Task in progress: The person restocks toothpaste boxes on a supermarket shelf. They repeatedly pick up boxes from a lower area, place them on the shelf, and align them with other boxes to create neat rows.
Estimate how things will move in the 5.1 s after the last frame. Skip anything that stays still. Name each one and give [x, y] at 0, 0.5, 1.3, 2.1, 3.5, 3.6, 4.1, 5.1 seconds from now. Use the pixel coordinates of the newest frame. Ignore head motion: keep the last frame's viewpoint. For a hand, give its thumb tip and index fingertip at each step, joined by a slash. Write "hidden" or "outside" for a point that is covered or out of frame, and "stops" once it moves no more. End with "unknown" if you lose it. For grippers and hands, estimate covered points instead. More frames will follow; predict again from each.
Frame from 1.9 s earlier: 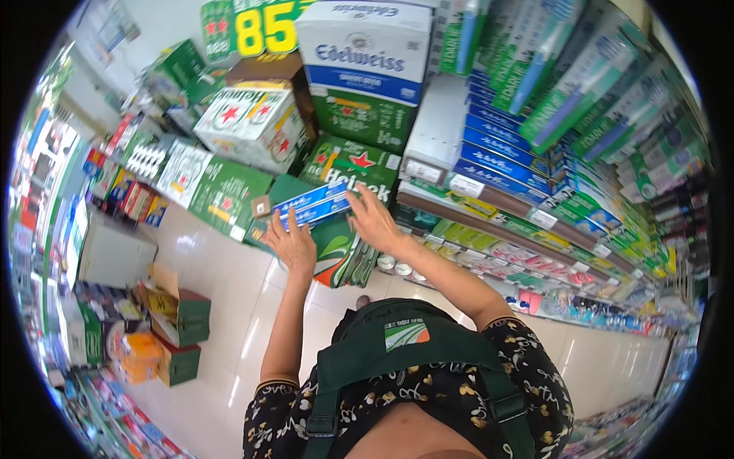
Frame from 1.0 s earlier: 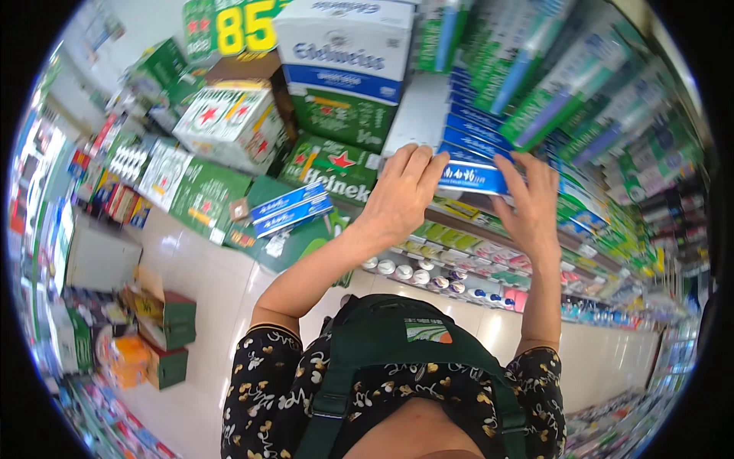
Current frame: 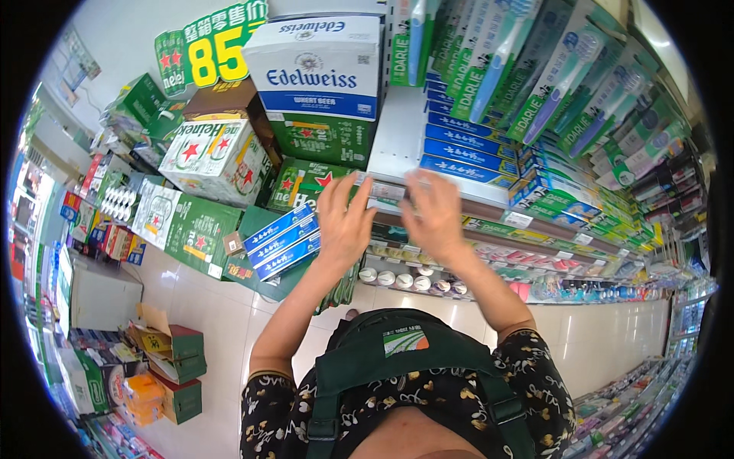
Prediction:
blue toothpaste box: [464, 171] [462, 161] [292, 271] [282, 262] [282, 262] hidden hidden hidden
blue toothpaste box: [468, 154] [468, 154] [468, 154] [460, 150] [260, 221] stops
blue toothpaste box: hidden hidden hidden hidden [459, 136] [459, 136] [449, 154] [286, 223]
left hand: [370, 210]/[370, 180] [434, 167]/[441, 145] [287, 289]/[274, 275] [433, 150]/[439, 118] [322, 189]/[321, 154] [391, 162]/[399, 127] [413, 145]/[426, 134] [293, 228]/[283, 201]
right hand: [406, 205]/[408, 176] [481, 176]/[483, 155] [331, 260]/[319, 242] [483, 161]/[482, 133] [348, 218]/[343, 200] [436, 160]/[440, 138] [485, 158]/[480, 135] [336, 226]/[327, 203]

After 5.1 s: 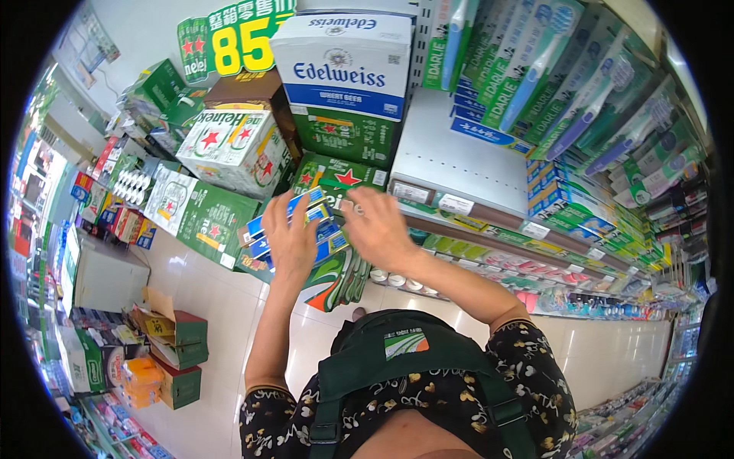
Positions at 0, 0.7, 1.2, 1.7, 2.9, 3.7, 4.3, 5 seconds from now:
blue toothpaste box: [312, 218] [292, 235] [292, 235] hidden hidden hidden hidden hidden
blue toothpaste box: [487, 134] [481, 145] [323, 196] [297, 243] hidden [295, 243] stops
blue toothpaste box: hidden hidden hidden hidden [481, 145] [466, 165] [306, 257] [298, 257]
left hand: [313, 223]/[305, 195] [456, 141]/[464, 125] [294, 213]/[294, 183] [285, 266]/[277, 246] [470, 153]/[476, 112] [428, 190]/[410, 158] [285, 283]/[273, 276] [429, 173]/[404, 134]
right hand: [357, 224]/[350, 200] [501, 157]/[504, 136] [371, 204]/[367, 174] [333, 242]/[324, 224] [481, 126]/[483, 115] [517, 180]/[536, 159] [351, 260]/[345, 235] [491, 173]/[515, 156]

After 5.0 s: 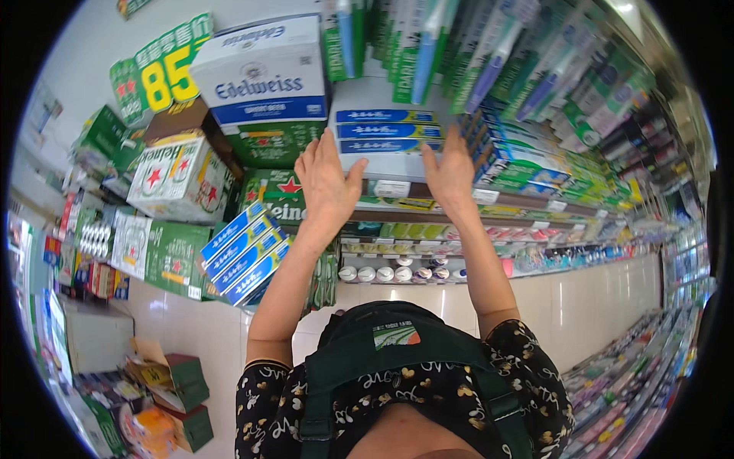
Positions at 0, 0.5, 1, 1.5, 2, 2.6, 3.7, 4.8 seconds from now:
blue toothpaste box: [388, 146] [348, 188] [226, 233] stops
pair of blue toothpaste boxes: [388, 124] [388, 124] [388, 124] [388, 124] [388, 125] [253, 263] [261, 272] [261, 272]
green and blue Darlie toothpaste box: hidden hidden hidden hidden hidden hidden [524, 170] [497, 171]
left hand: [360, 164]/[327, 132] [322, 234]/[286, 207] [222, 270]/[191, 260] [329, 188]/[286, 151] [358, 137]/[337, 120] [241, 297]/[207, 287] [361, 284]/[361, 269] [448, 176]/[437, 144]
right hand: [425, 150]/[448, 128] [408, 201]/[419, 167] [264, 246]/[254, 211] [386, 171]/[407, 134] [428, 127]/[433, 117] [307, 264]/[301, 227] [359, 305]/[359, 297] [530, 192]/[546, 169]

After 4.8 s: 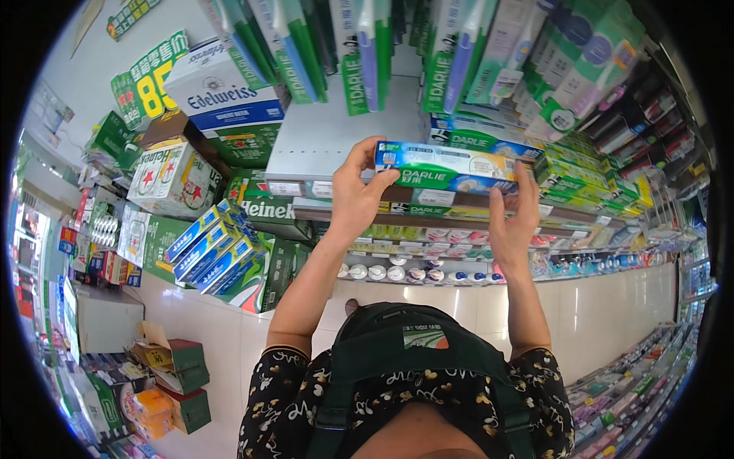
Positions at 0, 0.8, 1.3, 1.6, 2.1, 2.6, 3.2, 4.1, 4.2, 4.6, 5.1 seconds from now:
green and blue Darlie toothpaste box: [446, 166] [323, 119] stops
green and blue Darlie toothpaste box: [477, 178] [477, 178] [476, 173] [473, 172] [454, 165] [316, 141] [312, 127] stops
green and blue Darlie toothpaste box: [482, 137] [482, 137] [482, 137] [482, 137] [482, 137] [482, 137] [482, 137] [346, 159] [325, 156] [321, 151] [324, 138]
left hand: [389, 174]/[378, 139] [294, 128]/[279, 106] [432, 185]/[430, 150] [435, 184]/[430, 153] [403, 173]/[405, 144] [275, 157]/[267, 126] [385, 167]/[381, 132] [291, 175]/[281, 154] [272, 170]/[262, 148] [286, 159]/[270, 131] [366, 179]/[362, 148]
right hand: [495, 191]/[515, 163] [363, 136]/[376, 111] [510, 188]/[532, 174] [498, 184]/[516, 172] [498, 190]/[518, 170] [384, 161]/[390, 134] [476, 171]/[497, 146] [412, 175]/[427, 143] [386, 174]/[401, 142] [378, 164]/[388, 135] [441, 160]/[455, 135]

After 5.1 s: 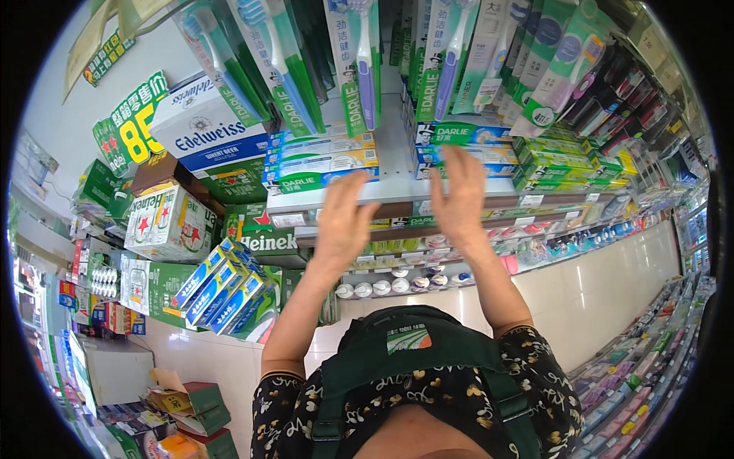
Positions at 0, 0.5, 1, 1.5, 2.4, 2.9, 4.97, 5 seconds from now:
green and blue Darlie toothpaste box: [487, 163] [460, 164] [449, 188] [318, 182] [318, 196] stops
green and blue Darlie toothpaste box: [463, 134] [463, 134] [463, 134] [463, 134] [461, 135] [387, 186] [305, 143] [305, 143]
green and blue Darlie toothpaste box: hidden hidden [462, 151] [462, 151] [462, 151] [462, 151] [315, 172] [317, 171]
left hand: [366, 201]/[358, 172] [424, 179]/[423, 160] [385, 206]/[392, 170] [267, 206]/[261, 176] [430, 155]/[426, 124] [332, 212]/[312, 175] [271, 197]/[253, 164] [272, 198]/[254, 167]
right hand: [434, 171]/[444, 145] [486, 174]/[492, 155] [487, 201]/[500, 154] [365, 191]/[376, 159] [498, 150]/[500, 120] [443, 190]/[452, 158] [362, 187]/[377, 143] [367, 187]/[382, 145]

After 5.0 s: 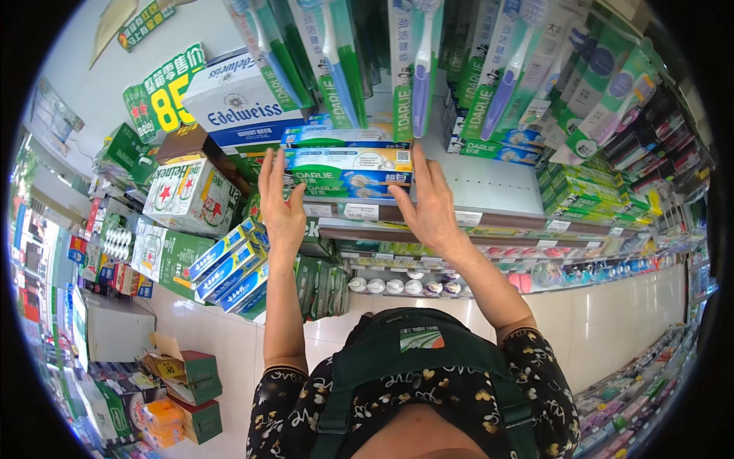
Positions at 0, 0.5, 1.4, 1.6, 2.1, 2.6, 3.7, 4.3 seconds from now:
green and blue Darlie toothpaste box: [500, 134] [488, 135] [488, 137] [488, 136] [483, 149] [473, 157] [386, 215] [347, 159]
green and blue Darlie toothpaste box: [495, 150] [495, 150] [490, 152] [488, 151] [481, 164] [476, 175] [491, 170] [491, 170]
left hand: [298, 187]/[284, 154] [485, 188]/[476, 139] [487, 201]/[480, 157] [495, 204]/[491, 160] [504, 207]/[505, 164] [487, 214]/[493, 177] [332, 233]/[326, 192] [304, 172]/[297, 143]
right hand: [397, 189]/[416, 148] [498, 114]/[504, 99] [504, 100]/[506, 89] [507, 99]/[508, 88] [496, 102]/[496, 86] [461, 88]/[455, 69] [435, 235]/[451, 195] [391, 175]/[411, 136]

